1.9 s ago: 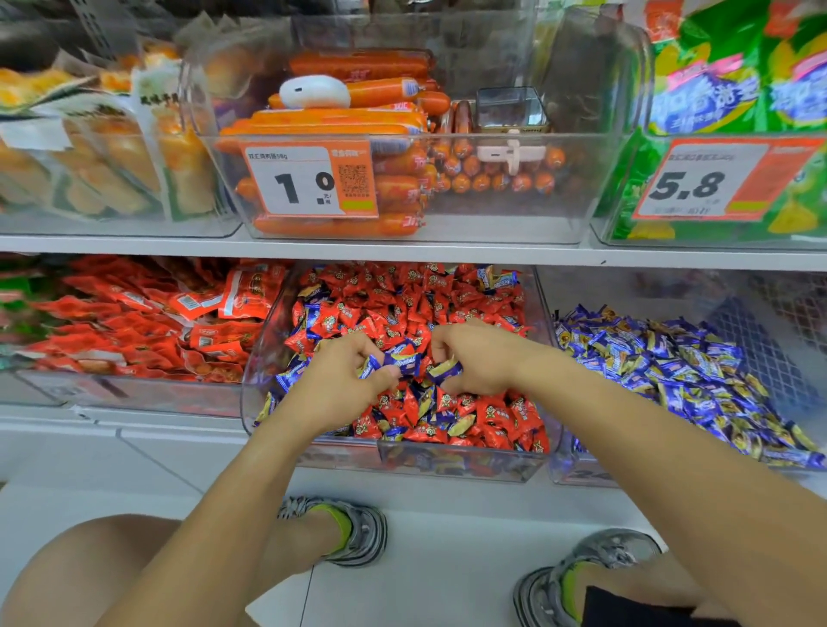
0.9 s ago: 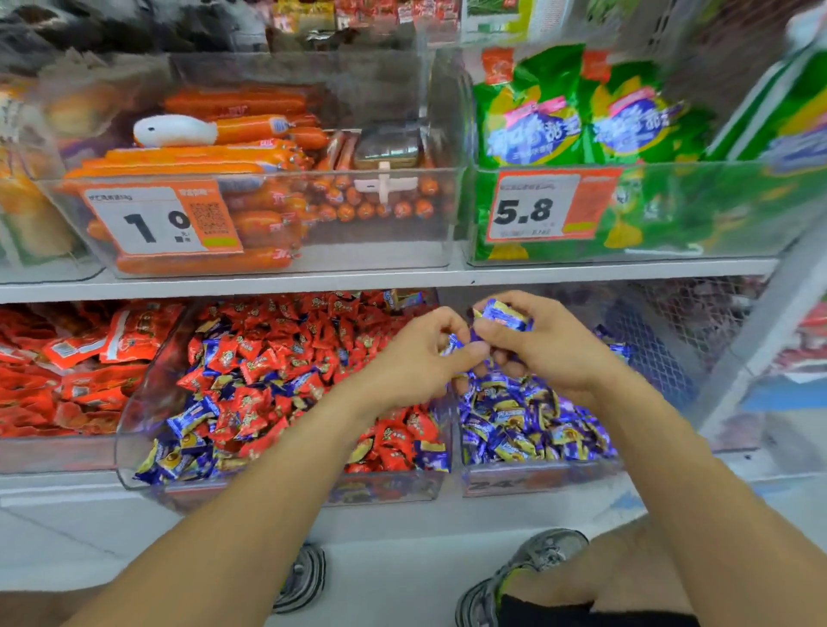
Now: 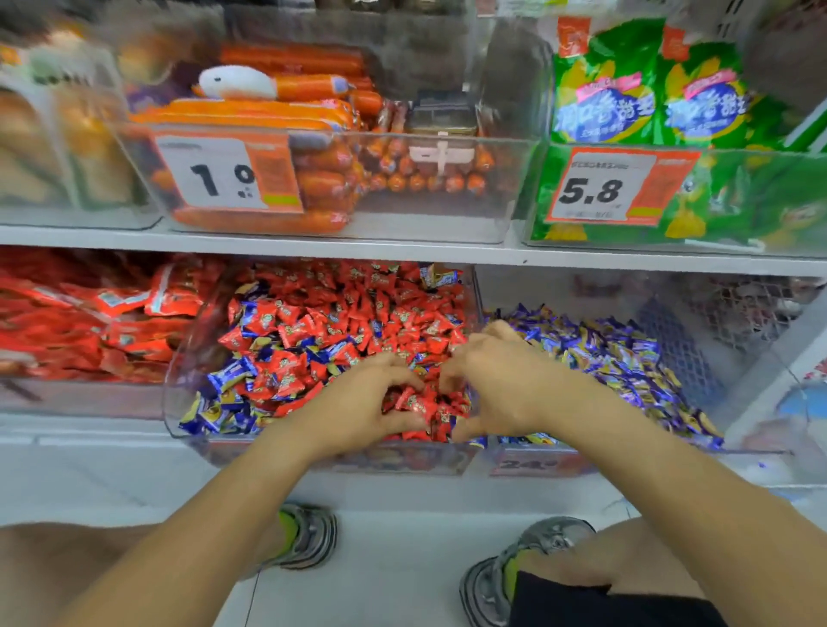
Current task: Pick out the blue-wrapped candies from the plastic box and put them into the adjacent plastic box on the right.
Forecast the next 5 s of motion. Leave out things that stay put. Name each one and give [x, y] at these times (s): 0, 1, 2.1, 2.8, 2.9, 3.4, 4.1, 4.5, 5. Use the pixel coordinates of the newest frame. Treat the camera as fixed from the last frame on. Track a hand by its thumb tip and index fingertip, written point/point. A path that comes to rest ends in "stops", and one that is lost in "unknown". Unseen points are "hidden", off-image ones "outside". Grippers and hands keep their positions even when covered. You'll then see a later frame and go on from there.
bunch of blue-wrapped candies: hidden [325, 361] [297, 359] [248, 360] [250, 355] [258, 338] [281, 321] [314, 331] [526, 331]
bunch of blue-wrapped candies: hidden hidden [351, 350] [336, 316] [324, 319] [325, 330] [362, 315] [362, 318] [590, 337]
left hand: [429, 421]/[426, 385] [342, 368]/[340, 329] [318, 374]/[321, 350] [282, 363]/[267, 364] [276, 360]/[271, 356] [274, 327]/[283, 323] [291, 311]/[284, 312] [336, 320]/[332, 340] [540, 342]/[547, 333]
right hand: [444, 432]/[440, 388] [341, 371]/[353, 340] [339, 358]/[331, 350] [323, 320]/[308, 322] [303, 322]/[315, 313] [306, 343]/[319, 322] [348, 317]/[343, 314] [336, 316]/[334, 318] [560, 352]/[560, 329]

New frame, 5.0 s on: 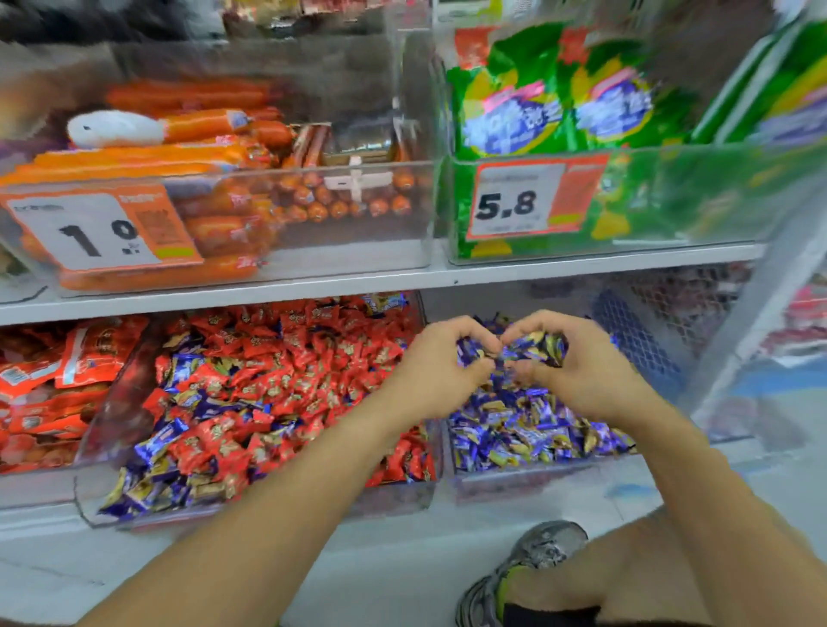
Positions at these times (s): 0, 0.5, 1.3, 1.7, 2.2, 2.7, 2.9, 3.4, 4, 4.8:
bunch of blue-wrapped candies: hidden hidden hidden hidden hidden [246, 380] [225, 383] [245, 386] [225, 371] [265, 371]
bunch of blue-wrapped candies: hidden hidden [182, 355] [219, 388] [263, 384] [263, 384] [263, 384] [269, 379] [251, 349] [317, 350]
left hand: [485, 360]/[492, 349] [387, 372]/[395, 362] [226, 408]/[141, 377] [250, 429]/[196, 353] [277, 406]/[283, 364] [234, 388]/[236, 379] [210, 379]/[192, 392] [258, 391]/[253, 372] [243, 370]/[227, 363] [276, 379]/[278, 369]
right hand: [507, 368]/[502, 345] [555, 342]/[543, 329] [187, 382]/[175, 338] [229, 408]/[215, 382] [311, 395]/[308, 344] [277, 408]/[291, 390] [281, 366]/[287, 363] [270, 409]/[258, 363] [270, 358]/[267, 342] [334, 350]/[319, 335]

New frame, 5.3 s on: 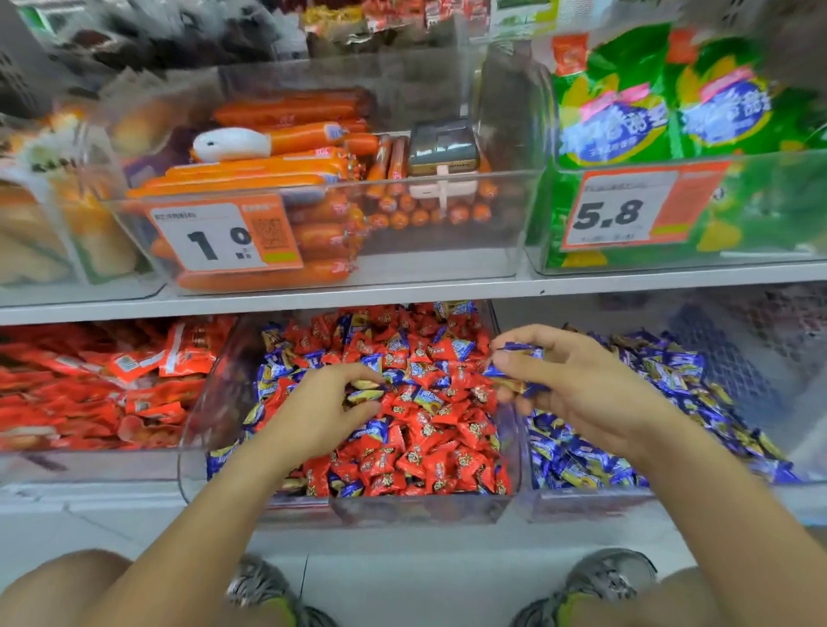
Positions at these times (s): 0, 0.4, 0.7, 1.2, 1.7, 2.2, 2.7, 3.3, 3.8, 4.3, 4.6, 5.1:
bunch of blue-wrapped candies: [366, 390] [366, 352] [551, 343] hidden hidden hidden hidden hidden hidden hidden hidden hidden
bunch of blue-wrapped candies: [514, 366] [576, 375] [624, 372] hidden hidden hidden hidden hidden hidden hidden hidden hidden
bunch of blue-wrapped candies: hidden hidden hidden hidden hidden hidden [298, 382] [295, 366] [300, 366] [319, 377] [305, 362] [284, 365]
bunch of blue-wrapped candies: hidden hidden hidden hidden hidden hidden hidden hidden [339, 362] [343, 342] [357, 342] [327, 368]
left hand: [382, 400]/[385, 376] [381, 353]/[375, 357] [567, 353]/[571, 341] [635, 381]/[633, 359] [370, 403]/[349, 388] [313, 375]/[302, 378] [306, 394]/[311, 371] [301, 369]/[304, 366] [299, 362]/[307, 356] [321, 381]/[328, 361] [303, 361]/[309, 349] [269, 366]/[297, 357]
right hand: [496, 364]/[488, 351] [548, 377]/[540, 355] [589, 371]/[568, 347] [721, 359]/[706, 340] [428, 402]/[416, 376] [389, 398]/[381, 363] [336, 406]/[331, 381] [348, 377]/[336, 369] [326, 385]/[323, 372] [341, 343]/[346, 350] [329, 349]/[339, 355] [306, 384]/[319, 369]

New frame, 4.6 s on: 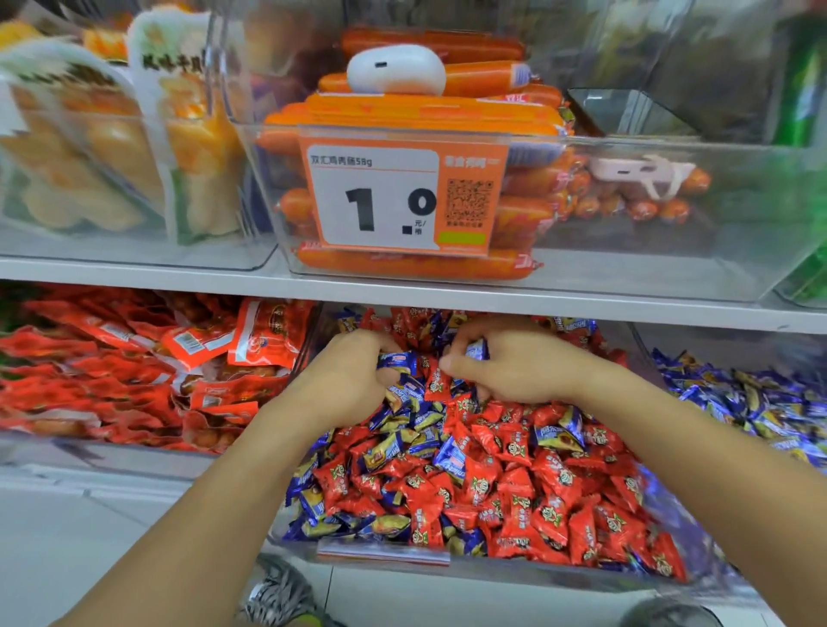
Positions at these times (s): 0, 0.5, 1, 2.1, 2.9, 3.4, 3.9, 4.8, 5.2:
bunch of blue-wrapped candies: [397, 365] [380, 369] [391, 398] [386, 377] [382, 402] [589, 407] hidden hidden hidden
bunch of blue-wrapped candies: [474, 352] [425, 377] [431, 400] [459, 377] [435, 403] [659, 405] hidden hidden hidden
left hand: [397, 364]/[400, 349] [361, 367]/[397, 360] [392, 387]/[385, 410] [402, 358]/[407, 366] [403, 396]/[389, 386] [608, 359]/[621, 404] outside [404, 439]/[389, 408] [466, 468]/[431, 402]
right hand: [440, 357]/[447, 364] [401, 393]/[412, 375] [392, 432]/[416, 414] [446, 375]/[440, 373] [425, 427]/[426, 406] [612, 399]/[596, 382] outside [484, 425]/[482, 367] [462, 454]/[457, 376]

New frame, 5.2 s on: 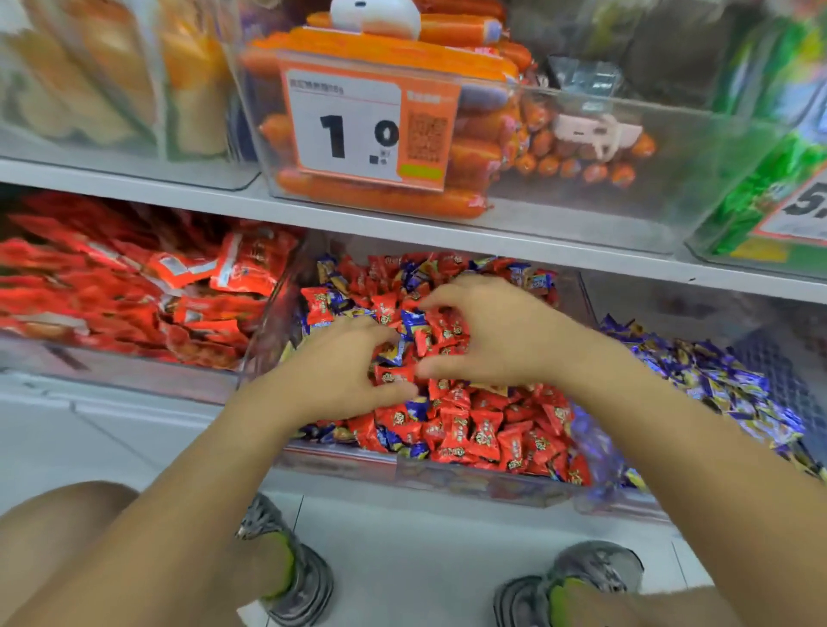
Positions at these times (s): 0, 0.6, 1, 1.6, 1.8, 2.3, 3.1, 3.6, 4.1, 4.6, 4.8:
bunch of blue-wrapped candies: hidden [363, 337] [364, 334] [342, 305] [341, 311] [338, 325] [339, 311] [328, 304] [323, 293] [477, 303] [602, 322]
bunch of blue-wrapped candies: hidden hidden [433, 302] [420, 305] [408, 279] [373, 316] [394, 295] [380, 301] [377, 295] [510, 312] [680, 343]
left hand: [419, 390]/[397, 340] [376, 341]/[375, 303] [370, 331]/[374, 321] [355, 299]/[351, 298] [327, 336]/[328, 295] [362, 337]/[335, 322] [354, 308]/[339, 306] [334, 304]/[318, 293] [327, 293]/[310, 283] [484, 301]/[493, 315] [616, 335]/[631, 324]
right hand: [415, 375]/[420, 314] [422, 339]/[423, 327] [416, 324]/[415, 317] [389, 314]/[405, 315] [385, 284]/[377, 281] [371, 337]/[350, 302] [372, 311]/[375, 271] [365, 312]/[368, 296] [358, 311]/[371, 292] [485, 315]/[477, 284] [638, 339]/[635, 324]

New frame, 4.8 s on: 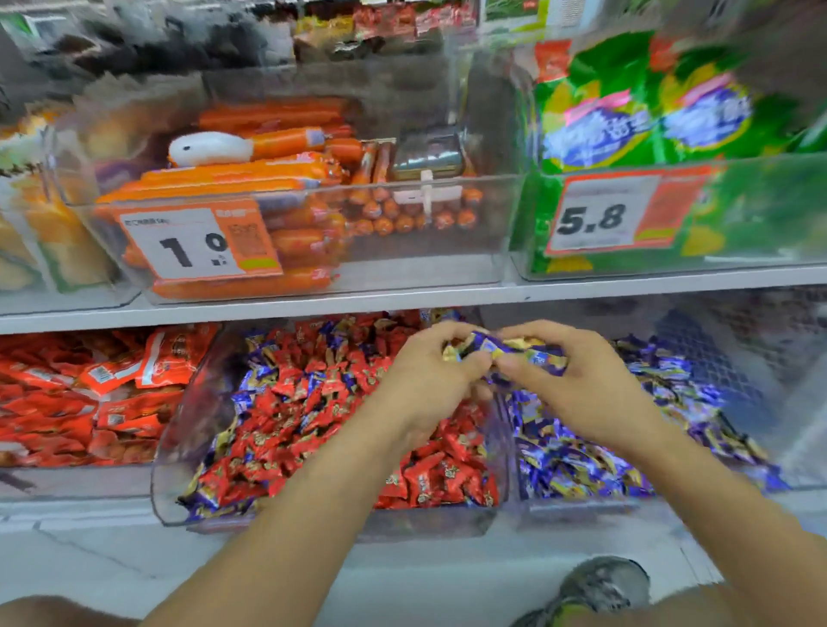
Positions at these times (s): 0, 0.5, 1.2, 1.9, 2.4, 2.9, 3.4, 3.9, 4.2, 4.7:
bunch of blue-wrapped candies: hidden hidden hidden [304, 438] [289, 436] [303, 468] [309, 472] [270, 434] [314, 469] [297, 450]
bunch of blue-wrapped candies: hidden hidden [391, 414] [380, 371] [388, 394] [410, 372] [388, 454] [371, 385] [395, 423] [398, 419]
left hand: [485, 357]/[494, 344] [542, 358]/[551, 347] [319, 423]/[317, 395] [313, 438]/[308, 432] [322, 427]/[305, 453] [339, 509]/[329, 476] [334, 491]/[338, 474] [313, 427]/[312, 445] [343, 495]/[345, 478] [324, 444]/[342, 438]
right hand: [497, 358]/[490, 345] [661, 375]/[643, 340] [385, 438]/[375, 403] [375, 382]/[387, 387] [364, 396]/[393, 390] [384, 385]/[402, 366] [367, 494]/[376, 470] [342, 405]/[354, 380] [366, 451]/[372, 441] [373, 442]/[365, 416]

